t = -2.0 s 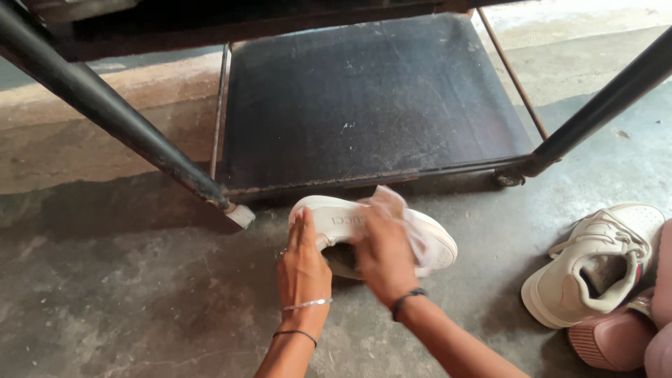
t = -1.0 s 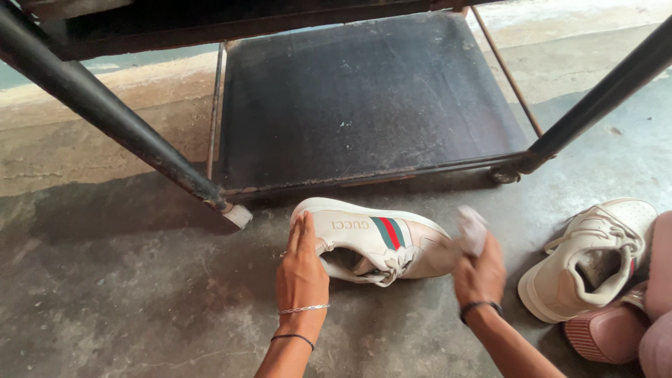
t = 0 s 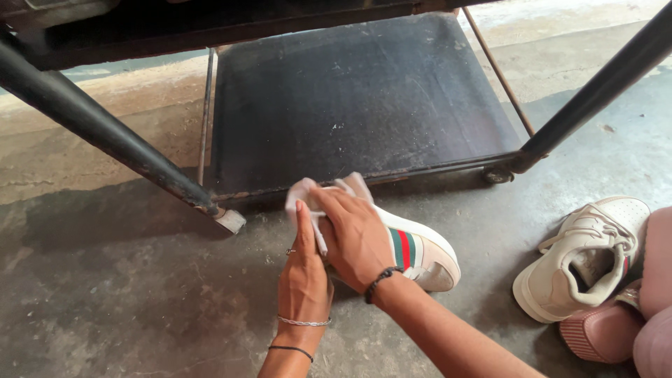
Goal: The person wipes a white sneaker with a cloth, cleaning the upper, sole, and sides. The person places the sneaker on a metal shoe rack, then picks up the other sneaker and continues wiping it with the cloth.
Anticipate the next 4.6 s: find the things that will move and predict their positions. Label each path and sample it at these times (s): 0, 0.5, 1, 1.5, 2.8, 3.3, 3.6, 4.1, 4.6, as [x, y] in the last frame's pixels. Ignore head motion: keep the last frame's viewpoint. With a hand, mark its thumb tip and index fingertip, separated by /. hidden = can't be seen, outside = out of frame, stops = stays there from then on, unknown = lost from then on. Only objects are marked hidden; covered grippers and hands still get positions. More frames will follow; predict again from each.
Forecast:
white sneaker with stripes: [391, 244] [370, 246] [371, 242] [368, 245] [356, 264] [369, 293] [381, 274] [376, 258] [324, 261]
pale cleaning cloth: [320, 202] [370, 215] [424, 229] [412, 233] [426, 257] [360, 215] [369, 181] [426, 140] [343, 192]
left hand: [316, 257]/[295, 205] [310, 243]/[306, 201] [310, 252]/[316, 213] [306, 261]/[276, 209] [273, 264]/[275, 241] [389, 244]/[338, 162] [387, 233]/[343, 179] [371, 239]/[360, 209] [320, 243]/[287, 193]
right hand: [337, 226]/[331, 197] [371, 227]/[371, 206] [422, 240]/[421, 224] [406, 248]/[406, 214] [428, 271]/[425, 234] [392, 224]/[375, 187] [398, 186]/[383, 166] [423, 164]/[408, 166] [352, 201]/[339, 204]

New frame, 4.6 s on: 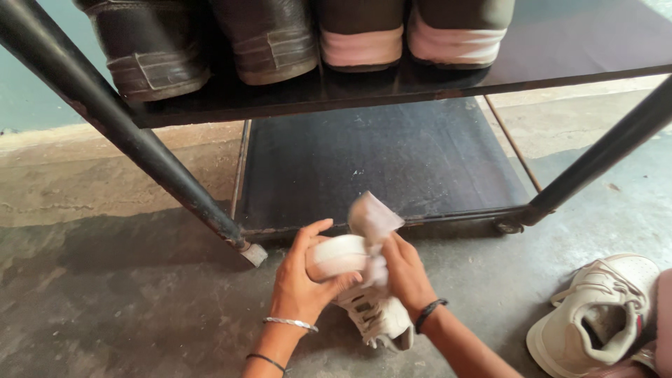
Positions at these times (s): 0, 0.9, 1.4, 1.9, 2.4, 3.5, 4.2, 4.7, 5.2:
white sneaker with stripes: [362, 292] [357, 282] [363, 275] [376, 262] [372, 259] [373, 257] [366, 247] [375, 249] [376, 259]
pale cleaning cloth: [374, 229] [375, 253] [337, 212] [355, 217] [358, 206] [324, 209] [360, 273] [363, 260] [383, 229]
left hand: [359, 275]/[330, 230] [325, 247]/[318, 240] [337, 227]/[325, 202] [332, 218]/[334, 202] [334, 215]/[336, 200] [333, 196]/[318, 189] [318, 216]/[314, 215] [319, 224]/[313, 221] [348, 241]/[329, 210]
right hand: [382, 238]/[369, 239] [383, 249]/[369, 249] [361, 223]/[356, 211] [365, 242]/[362, 220] [368, 234]/[368, 205] [366, 236]/[362, 210] [373, 288]/[372, 275] [387, 289]/[390, 270] [399, 273]/[400, 250]

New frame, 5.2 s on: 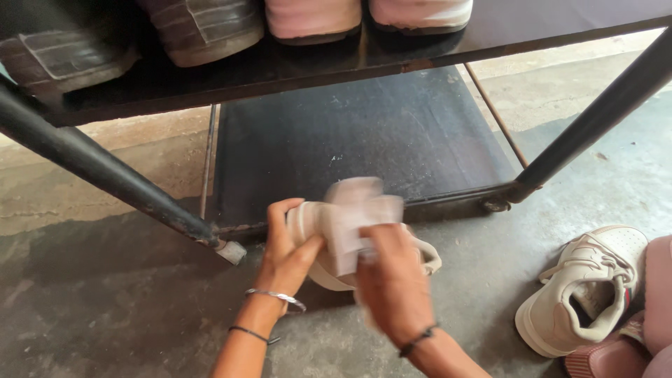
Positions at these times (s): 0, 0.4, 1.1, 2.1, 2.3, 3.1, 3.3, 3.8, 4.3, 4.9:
white sneaker with stripes: [352, 252] [357, 252] [362, 278] [350, 273] [351, 269] [383, 252] [375, 270] [382, 265] [368, 232] [332, 287]
pale cleaning cloth: [359, 218] [403, 218] [323, 214] [416, 266] [355, 246] [442, 194] [379, 212] [378, 201] [304, 242] [289, 228]
left hand: [320, 235]/[299, 203] [318, 237]/[297, 204] [327, 253]/[326, 209] [293, 267]/[300, 233] [297, 259]/[308, 229] [347, 299]/[326, 258] [392, 286]/[370, 226] [396, 272]/[358, 214] [359, 261]/[338, 221] [313, 233]/[308, 208]
right hand: [379, 266]/[378, 240] [421, 232]/[416, 224] [380, 230]/[357, 196] [407, 277]/[403, 268] [378, 274]/[376, 254] [435, 239]/[444, 203] [394, 250]/[394, 192] [390, 230]/[402, 201] [345, 282]/[336, 229] [326, 255]/[318, 207]

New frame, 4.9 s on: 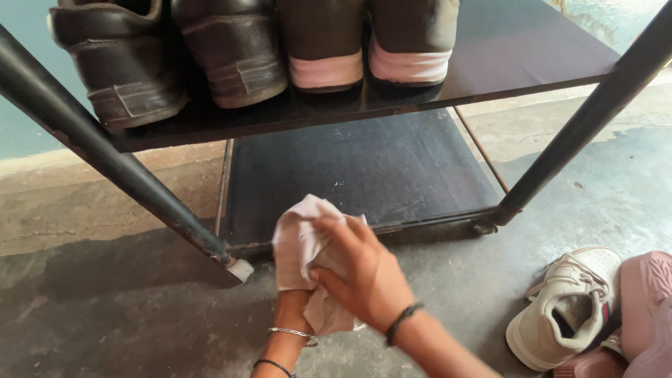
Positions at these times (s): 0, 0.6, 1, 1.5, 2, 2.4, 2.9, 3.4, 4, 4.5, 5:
white sneaker with stripes: [331, 299] [336, 260] [316, 275] [356, 314] [368, 333] [349, 308] [362, 225] [429, 131] [551, 4] outside outside
pale cleaning cloth: [306, 242] [287, 259] [340, 262] [379, 206] [358, 271] [420, 308] [457, 290] [457, 290] hidden hidden hidden
dark gray sneaker with pale sole: [413, 41] [413, 41] [413, 41] [413, 41] [413, 41] [413, 41] [413, 41] [413, 41] [413, 41] [413, 41] outside
left hand: [315, 249]/[310, 227] [347, 278]/[298, 221] [333, 294]/[274, 243] [341, 285]/[278, 252] [327, 291]/[282, 290] [301, 296]/[282, 299] [298, 243]/[293, 254] [294, 156]/[301, 167] [496, 59]/[444, 81] [533, 46]/[491, 62] [440, 30]/outside
right hand: [330, 267]/[324, 226] [315, 260]/[317, 221] [355, 245]/[350, 253] [405, 211]/[399, 187] [386, 292]/[375, 258] [458, 319]/[447, 276] [433, 219]/[467, 193] [554, 100]/[533, 111] outside/[566, 2] [534, 46]/[572, 12] [483, 69]/[535, 4]

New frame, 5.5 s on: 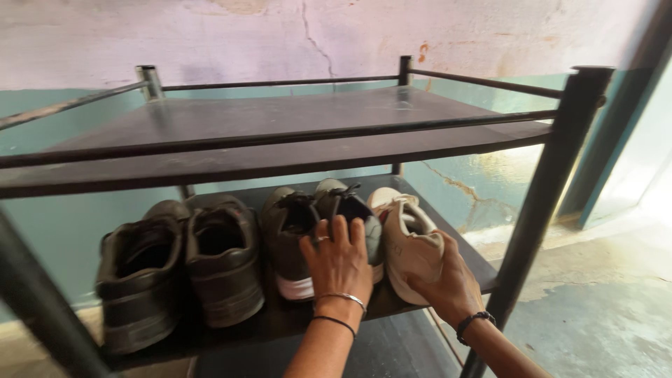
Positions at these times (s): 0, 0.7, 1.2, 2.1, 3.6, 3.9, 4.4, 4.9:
white sneaker with stripes: [408, 242] [404, 259] [404, 259] [404, 259] [421, 238] [418, 235] [411, 233] [410, 244]
black leather shoe: [142, 278] [177, 255] [180, 257] [152, 273] stops
black leather shoe: [224, 262] [248, 246] [252, 253] [225, 266] stops
dark gray sneaker with pale sole: [290, 239] [302, 249] [302, 249] [288, 231] [296, 250] stops
dark gray sneaker with pale sole: [344, 215] [355, 242] [355, 242] [347, 226] [351, 230] [355, 220] [349, 218] [347, 239]
left hand: [357, 251]/[355, 219] [196, 308]/[135, 260] [175, 324]/[150, 256] [324, 269]/[297, 216] [397, 251]/[388, 214] [376, 246]/[377, 230] [377, 241]/[376, 233] [408, 273]/[399, 228]
right hand: [408, 275]/[442, 228] [221, 304]/[277, 245] [220, 316]/[278, 261] [349, 260]/[381, 206] [413, 280]/[459, 240] [410, 272]/[440, 232] [406, 268]/[436, 227] [430, 276]/[476, 245]

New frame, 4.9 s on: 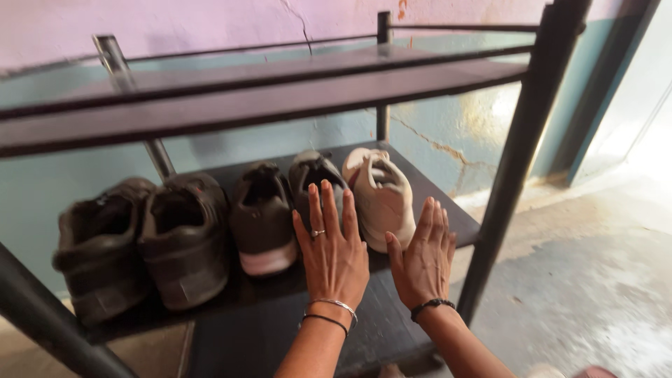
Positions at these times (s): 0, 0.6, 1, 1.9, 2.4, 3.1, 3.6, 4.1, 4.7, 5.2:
left hand: [361, 235]/[347, 188] outside outside outside [351, 365]/outside outside outside outside outside outside/[254, 370]
right hand: [390, 239]/[434, 204] outside outside outside outside outside/[356, 356] outside outside/[372, 375] outside outside/[283, 371]

